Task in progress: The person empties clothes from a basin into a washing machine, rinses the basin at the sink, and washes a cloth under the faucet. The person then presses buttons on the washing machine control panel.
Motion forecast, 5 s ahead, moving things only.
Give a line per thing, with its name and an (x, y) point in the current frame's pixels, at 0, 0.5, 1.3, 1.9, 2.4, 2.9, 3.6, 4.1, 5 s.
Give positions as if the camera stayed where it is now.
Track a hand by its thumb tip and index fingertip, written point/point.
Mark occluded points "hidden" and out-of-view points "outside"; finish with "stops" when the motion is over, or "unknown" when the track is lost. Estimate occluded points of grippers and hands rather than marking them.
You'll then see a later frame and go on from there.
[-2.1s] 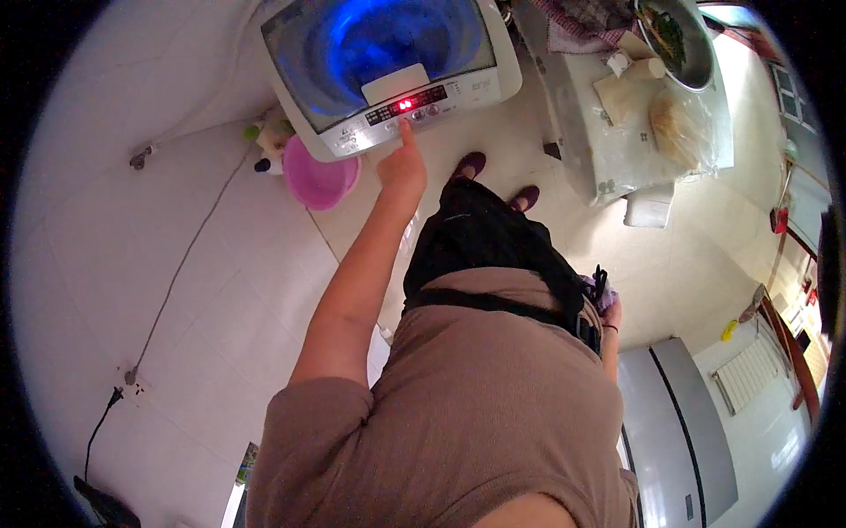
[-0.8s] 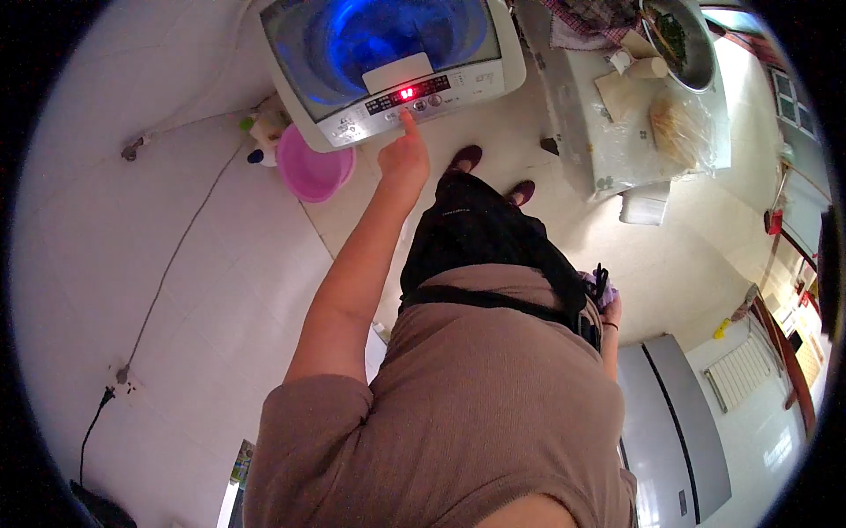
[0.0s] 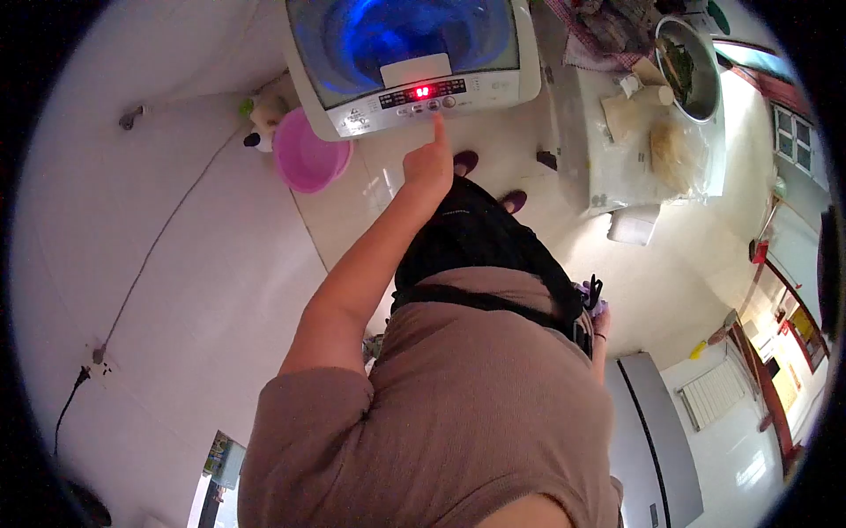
left hand: (444, 161)/(431, 117) (448, 165)/(430, 116) (436, 158)/(428, 119) (425, 157)/(412, 114) (399, 146)/(386, 110) (407, 142)/(397, 105) (410, 142)/(399, 105) unknown

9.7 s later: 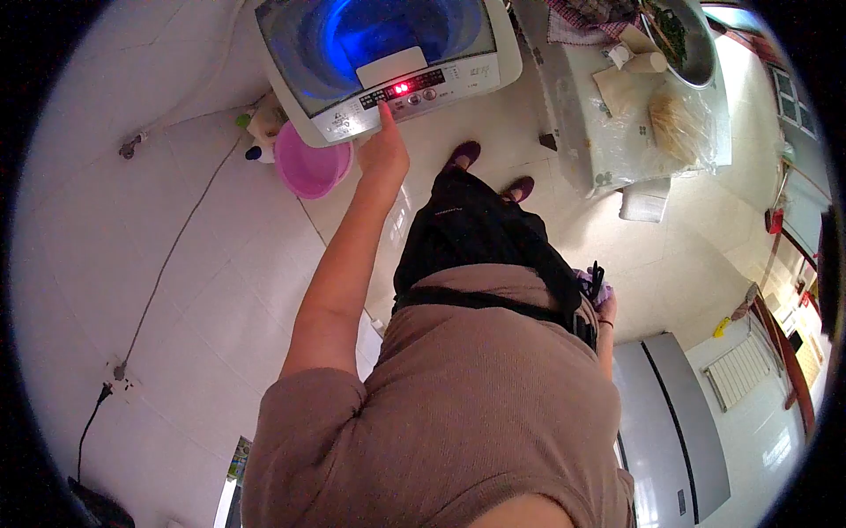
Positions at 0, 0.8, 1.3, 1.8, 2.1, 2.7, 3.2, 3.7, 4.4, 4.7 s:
left hand: (391, 140)/(378, 103) (391, 131)/(379, 100) (389, 138)/(377, 105) (387, 137)/(377, 107) (389, 137)/(374, 106) (383, 136)/(367, 108) (376, 139)/(359, 107) (374, 140)/(358, 107) (379, 134)/(360, 109) (386, 147)/(368, 110)

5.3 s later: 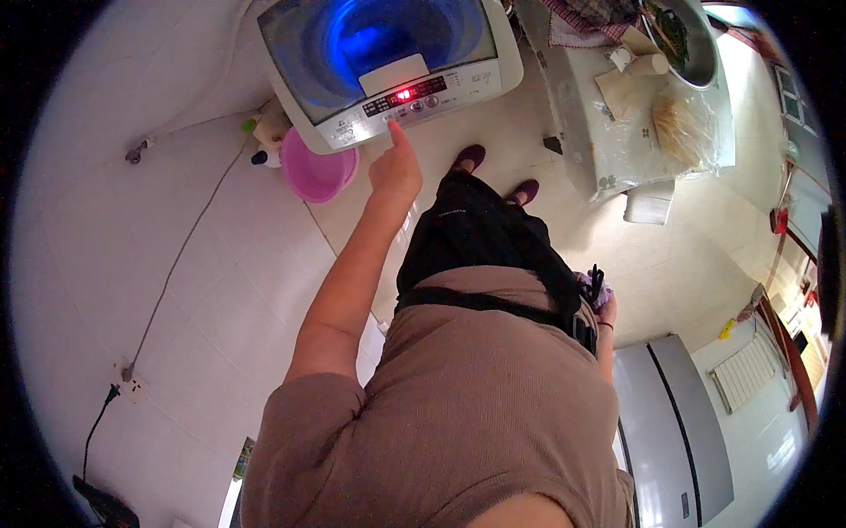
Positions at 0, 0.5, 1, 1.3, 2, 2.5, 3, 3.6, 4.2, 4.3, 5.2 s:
purple cloth: (599, 290) (600, 288) (602, 288) (602, 285) (604, 288) (603, 288) (601, 286) (602, 288) (601, 236) (596, 210) (627, 278)
left hand: (406, 158)/(386, 123) (383, 145)/(364, 113) (383, 143)/(365, 109) (384, 143)/(365, 114) (385, 145)/(363, 114) (387, 144)/(364, 114) (386, 145)/(363, 115) (387, 142)/(364, 112) (523, 191)/(509, 171) (565, 208)/(554, 188) (633, 261)/(627, 259)
right hand: (600, 279)/(591, 273) (603, 277)/(592, 272) (605, 275)/(594, 269) (608, 275)/(597, 268) (610, 278)/(599, 270) (608, 276)/(598, 271) (605, 277)/(597, 271) (608, 280)/(599, 273) (630, 226)/(616, 214) (627, 207)/(610, 190) (618, 293)/(632, 286)

